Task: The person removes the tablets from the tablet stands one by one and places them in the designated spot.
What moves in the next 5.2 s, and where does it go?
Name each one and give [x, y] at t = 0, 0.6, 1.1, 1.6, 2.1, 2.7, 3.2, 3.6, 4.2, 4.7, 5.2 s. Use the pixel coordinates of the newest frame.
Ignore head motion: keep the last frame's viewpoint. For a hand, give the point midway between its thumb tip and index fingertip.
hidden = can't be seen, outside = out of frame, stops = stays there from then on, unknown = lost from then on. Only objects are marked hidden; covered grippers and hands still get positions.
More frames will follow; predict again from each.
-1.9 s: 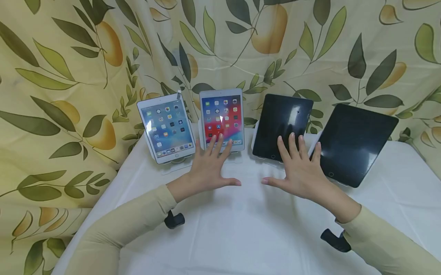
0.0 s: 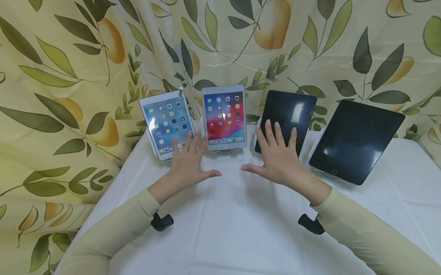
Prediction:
left hand: [222, 154] [214, 149] [203, 146] [194, 142] [184, 140] [172, 135] [165, 134] [166, 136] [167, 140] [166, 142] [166, 144]
right hand: [257, 147] [247, 143] [239, 140] [231, 138] [222, 136] [211, 133] [209, 129] [204, 128] [198, 129] [196, 131] [193, 133]

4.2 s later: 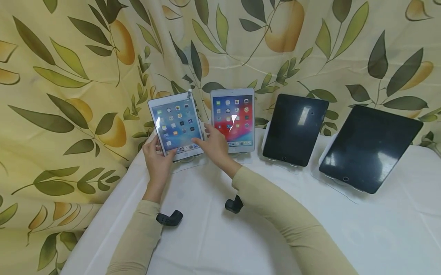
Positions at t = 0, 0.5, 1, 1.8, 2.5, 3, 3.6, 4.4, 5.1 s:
white tablet with blue screen: [176, 127] [177, 127] [175, 127] [176, 128] [177, 129] [176, 129] [176, 126] [190, 133] [202, 147]
left hand: [175, 142] [174, 143] [173, 146] [171, 145] [169, 144] [168, 142] [168, 140] [178, 142] [187, 151]
right hand: [206, 131] [204, 133] [201, 135] [207, 131] [208, 132] [208, 133] [211, 130] [224, 139] [233, 154]

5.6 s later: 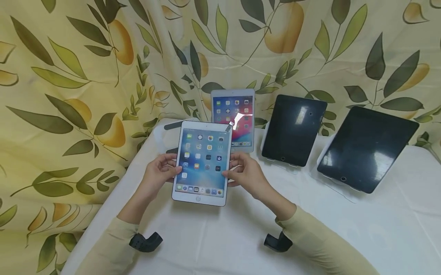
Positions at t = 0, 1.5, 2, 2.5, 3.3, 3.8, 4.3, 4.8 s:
white tablet with blue screen: [203, 162] [204, 196] [200, 198] [197, 201] stops
left hand: [188, 163] [193, 191] [189, 195] [186, 197] [186, 195] [192, 184] [201, 172] [210, 153]
right hand: [232, 167] [234, 199] [230, 201] [226, 204] [227, 201] [229, 192] [237, 174] [248, 157]

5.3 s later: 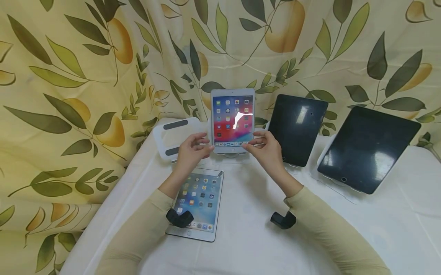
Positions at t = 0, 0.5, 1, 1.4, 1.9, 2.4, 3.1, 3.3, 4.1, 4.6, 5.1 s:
white tablet with red screen: [233, 121] [233, 121] [233, 121] [233, 121] [233, 121] [233, 121] [234, 123] [235, 122] [245, 129] [252, 139] [256, 156]
left hand: [218, 140] [220, 129] [222, 125] [220, 121] [222, 123] [222, 123] [223, 123] [223, 123] [229, 129] [233, 139] [236, 155]
right hand: [256, 140] [262, 129] [259, 123] [257, 122] [256, 122] [261, 121] [261, 121] [263, 122] [275, 129] [284, 141] [289, 158]

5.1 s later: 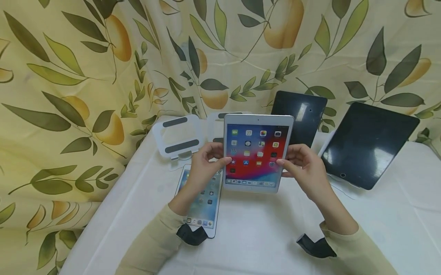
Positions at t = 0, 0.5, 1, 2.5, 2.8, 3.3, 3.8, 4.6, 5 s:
white tablet with red screen: [256, 153] [261, 173] [263, 190] [260, 206] [259, 207] stops
left hand: [236, 152] [241, 170] [245, 183] [245, 196] stops
right hand: [288, 155] [293, 173] [295, 190] [289, 207] stops

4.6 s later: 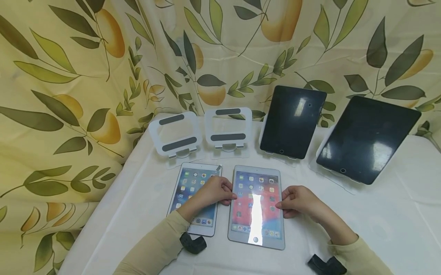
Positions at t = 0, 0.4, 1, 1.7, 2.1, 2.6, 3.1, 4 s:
left hand: [243, 194] [241, 193] [242, 187] [252, 171] [267, 154] [275, 132] [275, 119] [281, 115]
right hand: [286, 204] [286, 205] [287, 200] [293, 179] [301, 161] [312, 141] [320, 126] [320, 119]

